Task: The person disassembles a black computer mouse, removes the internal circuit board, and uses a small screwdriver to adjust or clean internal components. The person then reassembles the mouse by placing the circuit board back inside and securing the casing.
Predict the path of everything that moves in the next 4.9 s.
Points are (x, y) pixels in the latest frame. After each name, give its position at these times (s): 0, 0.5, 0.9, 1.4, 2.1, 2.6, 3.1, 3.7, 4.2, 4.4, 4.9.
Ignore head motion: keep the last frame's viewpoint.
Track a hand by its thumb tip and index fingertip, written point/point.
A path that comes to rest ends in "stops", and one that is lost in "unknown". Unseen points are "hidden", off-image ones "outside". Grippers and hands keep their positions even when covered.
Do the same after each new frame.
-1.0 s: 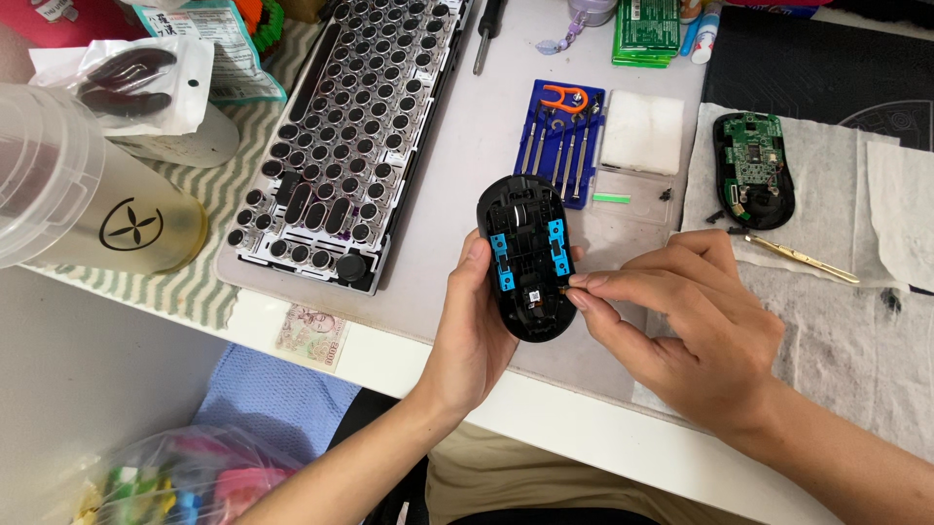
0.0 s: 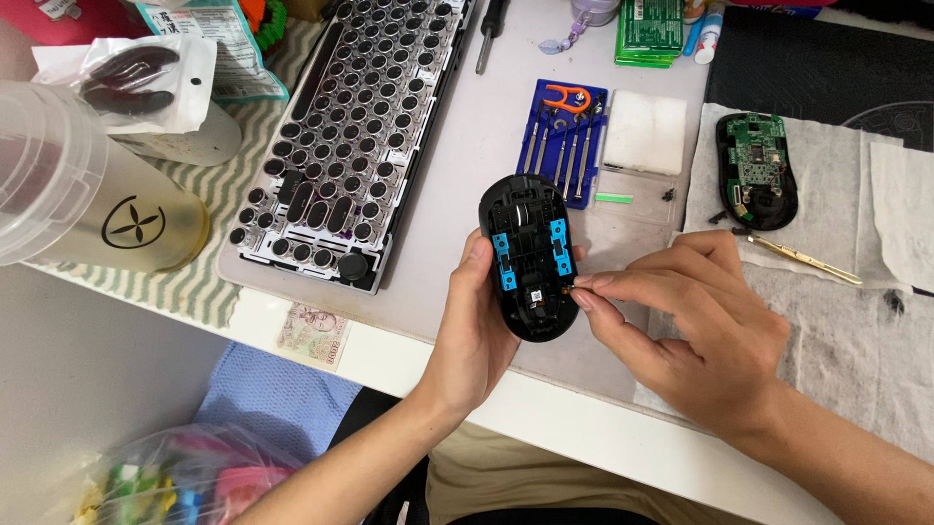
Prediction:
left hand: (481, 241)/(547, 218) (485, 242)/(545, 221) (483, 244)/(539, 226) (485, 241)/(542, 222) (484, 242)/(543, 222) (482, 242)/(548, 221) (487, 243)/(538, 225) (490, 246)/(535, 230) stops

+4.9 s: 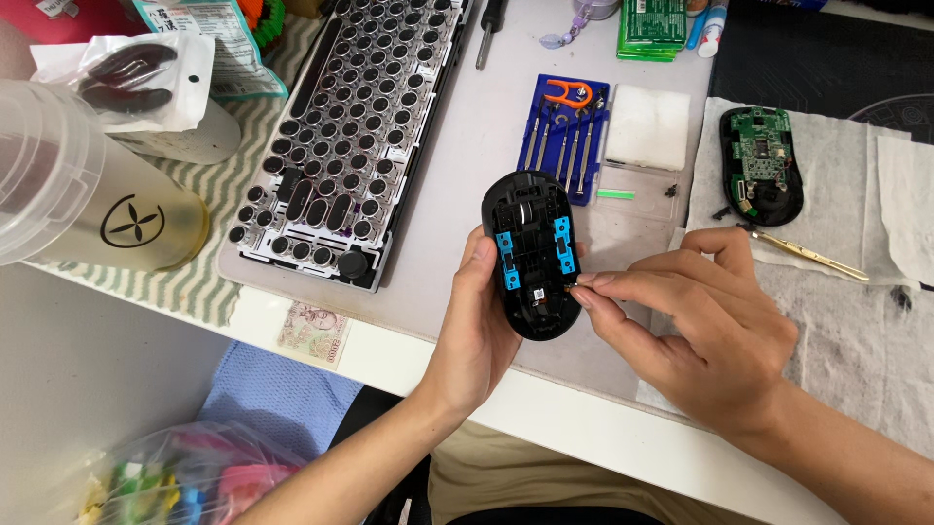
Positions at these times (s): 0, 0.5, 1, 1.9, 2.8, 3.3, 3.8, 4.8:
left hand: (489, 242)/(534, 230) (488, 242)/(537, 227) (489, 242)/(536, 225) (504, 255)/(536, 227) (508, 256)/(541, 229) (491, 254)/(526, 231) (488, 254)/(524, 232) (495, 251)/(540, 210)
right hand: (576, 281)/(609, 289) (575, 280)/(608, 288) (574, 277)/(609, 289) (589, 287)/(591, 288) (574, 303)/(547, 279) (567, 313)/(539, 280) (572, 299)/(544, 296) (681, 254)/(659, 232)

